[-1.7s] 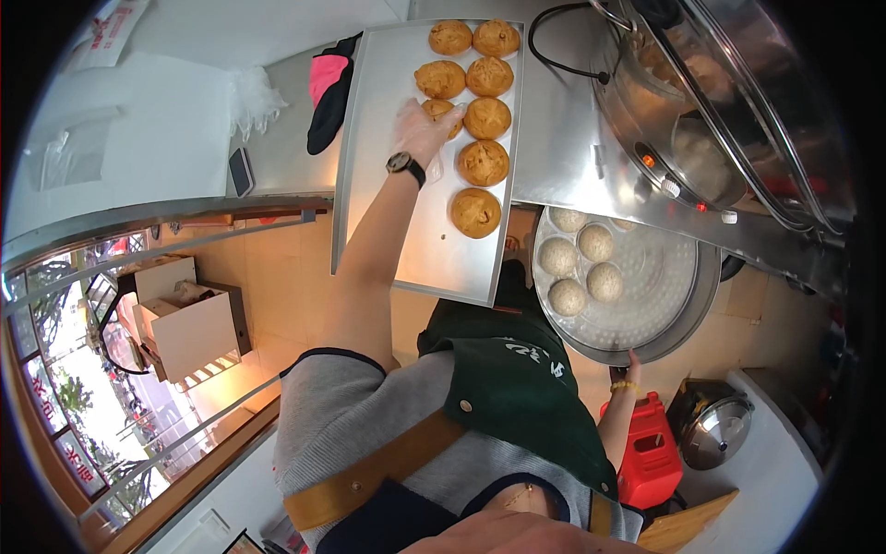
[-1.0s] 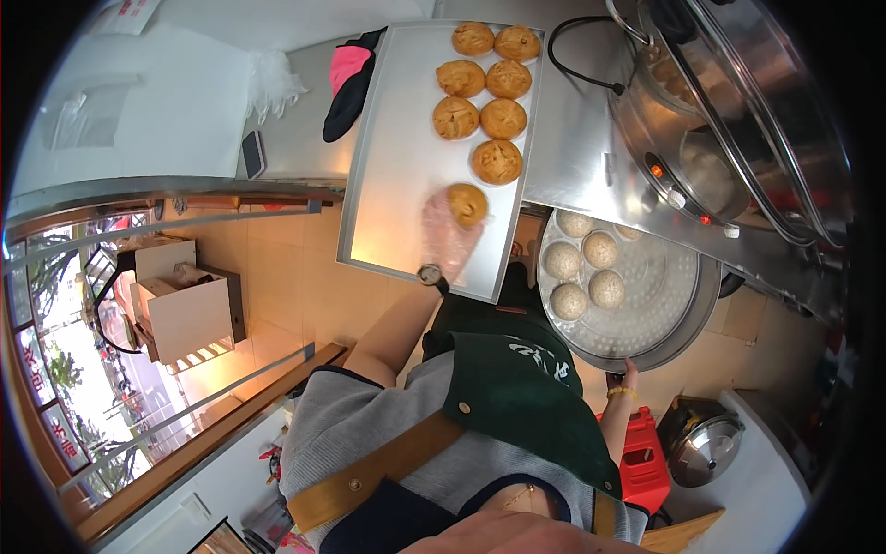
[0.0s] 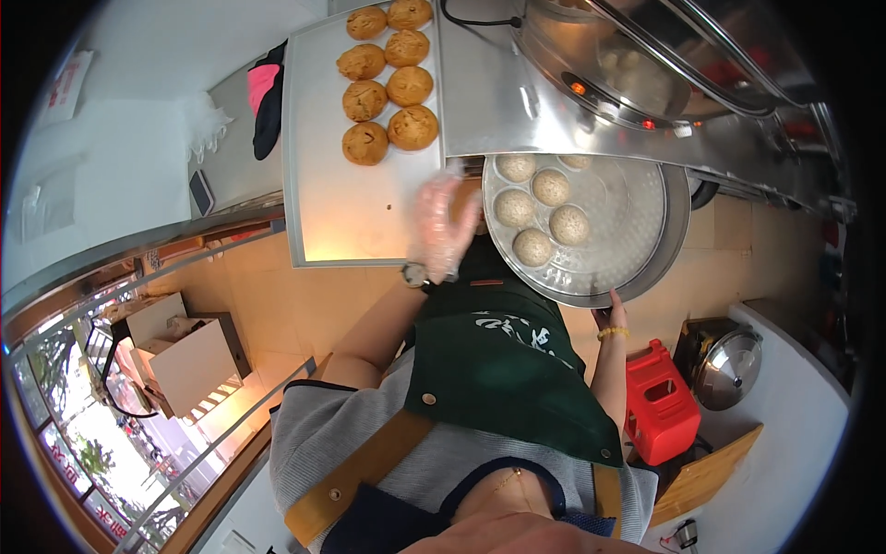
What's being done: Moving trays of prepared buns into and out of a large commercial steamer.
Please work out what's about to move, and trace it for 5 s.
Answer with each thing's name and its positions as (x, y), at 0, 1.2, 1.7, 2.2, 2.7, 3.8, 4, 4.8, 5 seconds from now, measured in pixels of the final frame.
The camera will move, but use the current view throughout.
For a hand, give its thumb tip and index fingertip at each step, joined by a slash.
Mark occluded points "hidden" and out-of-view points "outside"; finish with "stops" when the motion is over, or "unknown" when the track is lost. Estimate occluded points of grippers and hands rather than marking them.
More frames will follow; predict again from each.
round steamer tray of pale speckled buns: (586, 216) (580, 205) (565, 199) (586, 184) (615, 178) (648, 179) stops
left hand: (476, 202)/(456, 181) (384, 205)/(381, 205) (431, 226)/(425, 217) (536, 236)/(527, 240) (579, 221)/(575, 215) (526, 301)/(517, 297) (528, 293)/(520, 290) (627, 295)/(619, 299) (649, 299)/(639, 301)
right hand: (612, 289)/(607, 289) (612, 283)/(605, 283) (605, 287)/(604, 285) (664, 237)/(659, 245) (648, 238)/(650, 232) (644, 222)/(642, 231) (678, 235)/(674, 241) (765, 191)/(756, 198) (761, 189)/(754, 193)

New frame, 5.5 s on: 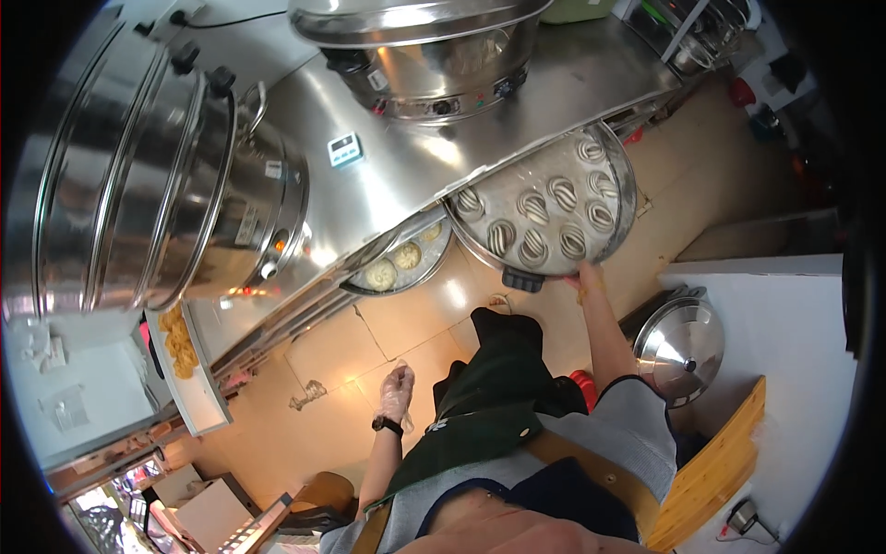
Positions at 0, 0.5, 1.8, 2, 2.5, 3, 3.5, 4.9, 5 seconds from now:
round steamer tray of striped and pink buns: (544, 202) (486, 301) (312, 358) (320, 362) (320, 363) (321, 362) (363, 361) (319, 364) (329, 366)
striped swirl bun: (533, 208) (533, 208) (533, 208) (533, 208) (533, 208) (358, 358) (149, 323) (150, 310) (150, 310)
striped swirl bun: (562, 193) (562, 193) (562, 193) (562, 193) (562, 193) (562, 193) (562, 193) (358, 334) (347, 342)
left hand: (409, 374)/(408, 373) (417, 385)/(421, 378) (323, 429)/(321, 425) (323, 432)/(320, 429) (300, 415)/(300, 401) (312, 390)/(313, 371) (151, 329)/(150, 328) (317, 357)/(324, 342) (308, 367)/(310, 350)
right hand: (575, 261)/(572, 258) (557, 370)/(555, 368) (373, 383)/(384, 373) (370, 411)/(383, 404) (378, 411)/(386, 407) (376, 410)/(386, 404) (405, 412)/(422, 408) (373, 412)/(384, 410) (378, 411)/(390, 408)

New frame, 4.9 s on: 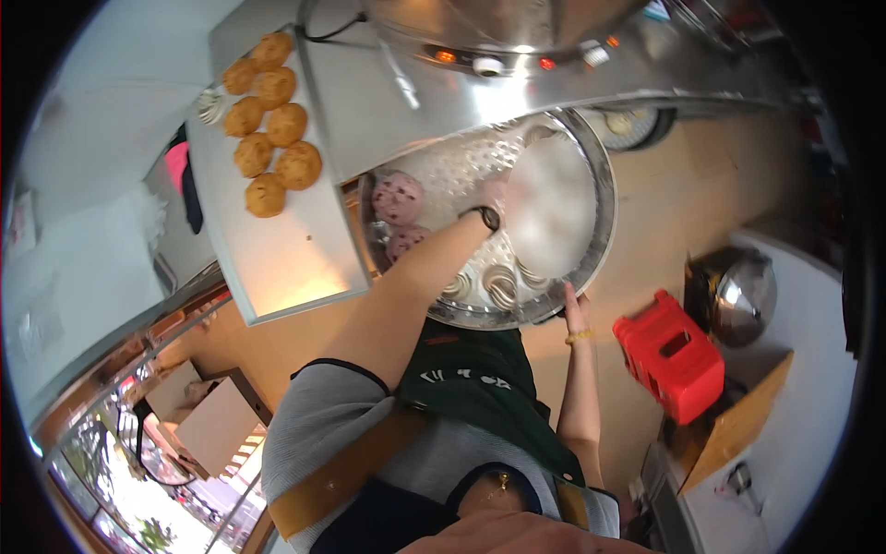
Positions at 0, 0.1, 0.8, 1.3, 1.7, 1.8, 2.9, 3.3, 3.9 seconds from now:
round steamer tray of striped and pink buns: (487, 216) (496, 221) (530, 219) (536, 225) (544, 233) (543, 229) (508, 229) (491, 220) (505, 219)
striped swirl bun: (516, 197) (516, 197) (219, 149) (237, 153) (237, 153) (234, 148) (204, 112) stops
striped swirl bun: (540, 136) (540, 136) (540, 136) (540, 136) (540, 136) (540, 136) (540, 136) (558, 145) (451, 182)
left hand: (515, 200)/(530, 183) (508, 210)/(519, 188) (221, 146)/(216, 154) (224, 98)/(214, 100) (231, 108)/(217, 106) (238, 148)/(221, 139) (264, 128)/(252, 114) (547, 160)/(553, 135) (452, 194)/(434, 163)
right hand: (570, 284)/(567, 286) (572, 284)/(570, 284) (589, 280)/(593, 288) (590, 281)/(598, 291) (594, 286)/(599, 296) (596, 287)/(602, 298) (578, 285)/(583, 293) (569, 289)/(565, 294) (572, 283)/(570, 287)

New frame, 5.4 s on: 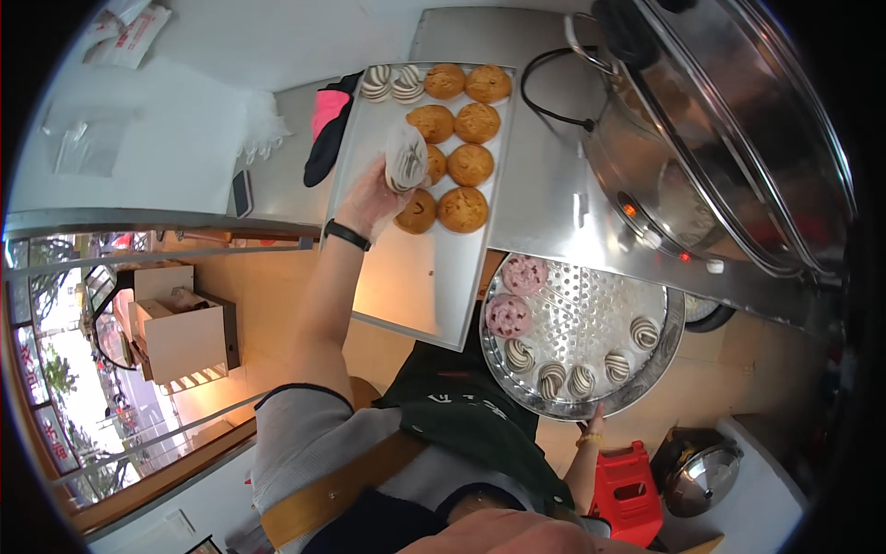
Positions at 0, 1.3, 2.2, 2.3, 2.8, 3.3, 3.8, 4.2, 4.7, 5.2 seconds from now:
round steamer tray of striped and pink buns: (581, 330) (588, 326) (588, 326) (588, 326) (588, 326) (588, 326) (588, 326) (588, 326) (571, 325) (564, 320)
striped swirl bun: (406, 162) (568, 292) (543, 276) (563, 281) (569, 275) (441, 209) (380, 119) (391, 125) stops
round white paper liner: (406, 141) (581, 290) (580, 287) (577, 288) (574, 289) hidden hidden hidden hidden hidden
left hand: (388, 154)/(409, 150) (569, 304)/(560, 277) (544, 280)/(544, 260) (560, 288)/(557, 262) (575, 287)/(562, 257) (435, 217)/(436, 200) (393, 122)/(380, 124) (394, 133)/(376, 122) (604, 332)/(612, 315) (642, 340)/(655, 334)
right hand: (602, 401)/(597, 404) (603, 349)/(605, 332) (604, 287)/(590, 274) (596, 286)/(583, 273) (587, 280)/(571, 267) (601, 265)/(571, 243) (598, 319)/(588, 309) (615, 338)/(608, 331) (636, 391)/(631, 393) (613, 399)/(617, 394)

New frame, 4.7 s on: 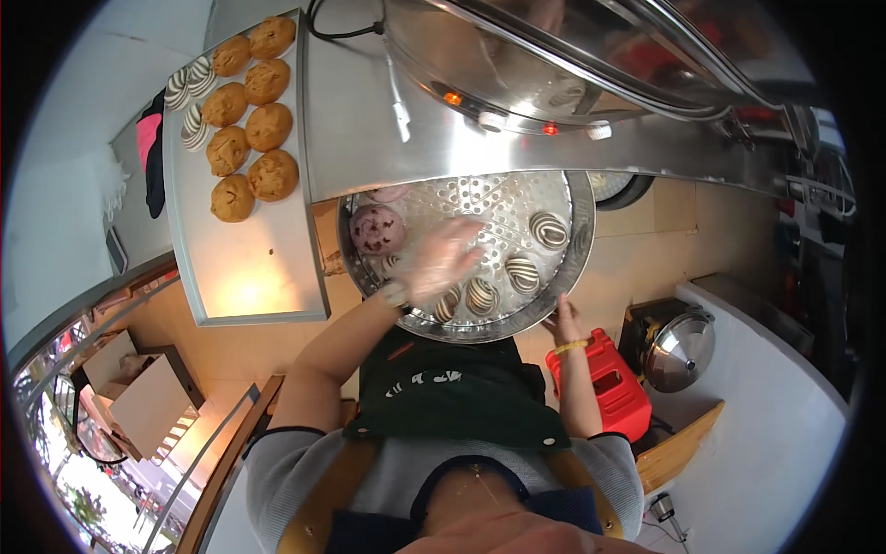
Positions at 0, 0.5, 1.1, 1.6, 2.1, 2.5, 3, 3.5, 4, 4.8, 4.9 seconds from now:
round steamer tray of striped and pink buns: (468, 242) (458, 239) (486, 237) (498, 245) (502, 246) (503, 244) (497, 241) (483, 236) (466, 238) (466, 238) (474, 235)
striped swirl bun: (548, 230) (549, 230) (155, 168) (177, 126) (179, 124) (182, 130) (184, 135) (176, 135) stops
striped swirl bun: (522, 273) (522, 273) (522, 273) (522, 273) (522, 273) (522, 273) (522, 273) (522, 273) (522, 273) (465, 237) (426, 237)
left hand: (476, 247)/(480, 225) (545, 238)/(560, 228) (175, 165)/(152, 173) (175, 116)/(182, 115) (187, 119)/(170, 127) (183, 130)/(176, 134) (179, 138)/(171, 137) (334, 241)/(327, 227) (485, 279)/(493, 261) (467, 250)/(470, 231) (429, 255)/(431, 227)
right hand: (560, 293)/(557, 296) (538, 308)/(540, 301) (552, 309)/(553, 296) (561, 312)/(561, 301) (562, 314)/(561, 307) (564, 314)/(563, 308) (560, 312)/(559, 307) (551, 304)/(552, 298) (542, 303)/(542, 298) stops

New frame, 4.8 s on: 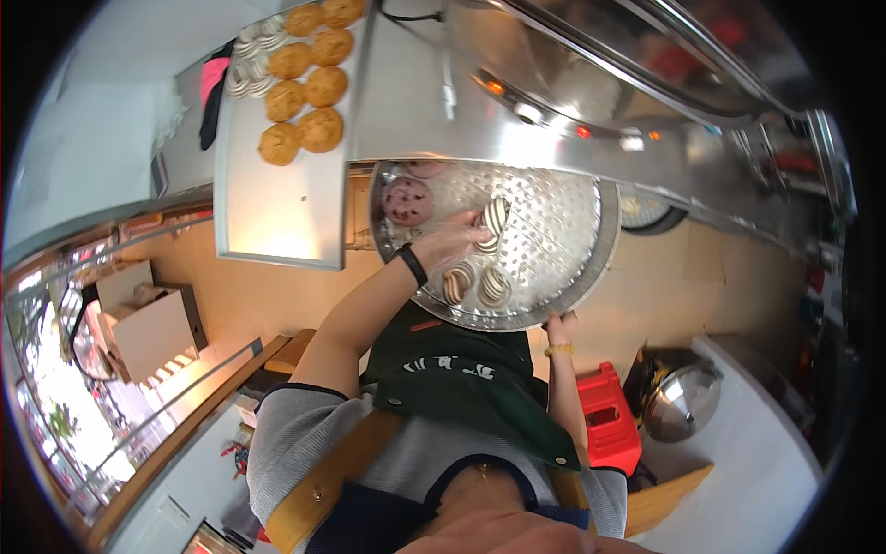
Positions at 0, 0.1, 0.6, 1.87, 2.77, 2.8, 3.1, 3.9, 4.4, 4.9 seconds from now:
round steamer tray of striped and pink buns: (496, 235) (503, 234) (515, 234) (504, 232) (510, 234) (510, 235) (506, 240) (498, 237) (510, 232) (511, 239)
striped swirl bun: (491, 224) (453, 213) (240, 131) (237, 116) stops
striped swirl bun: (421, 250) (421, 250) (421, 250) (426, 254) (262, 115) stops
striped swirl bun: (457, 283) (457, 283) (457, 283) (457, 283) (457, 283) (457, 283) (457, 283) (456, 273) (250, 183) (233, 157)
left hand: (490, 237)/(497, 221) (451, 229)/(460, 206) (247, 131)/(237, 134) (415, 252)/(418, 244) (270, 115)/(257, 128) (273, 114)/(259, 128) (269, 116)/(254, 117) (458, 278)/(454, 262) (252, 187)/(243, 176) (244, 155)/(229, 156)
right hand: (550, 310)/(553, 310) (554, 311)/(554, 313) (567, 318)/(567, 312) (559, 314)/(559, 310) (565, 318)/(567, 314) (565, 319)/(567, 315) (560, 317)/(560, 321) (554, 313)/(556, 310) (561, 311)/(561, 312) (563, 319)/(563, 321)

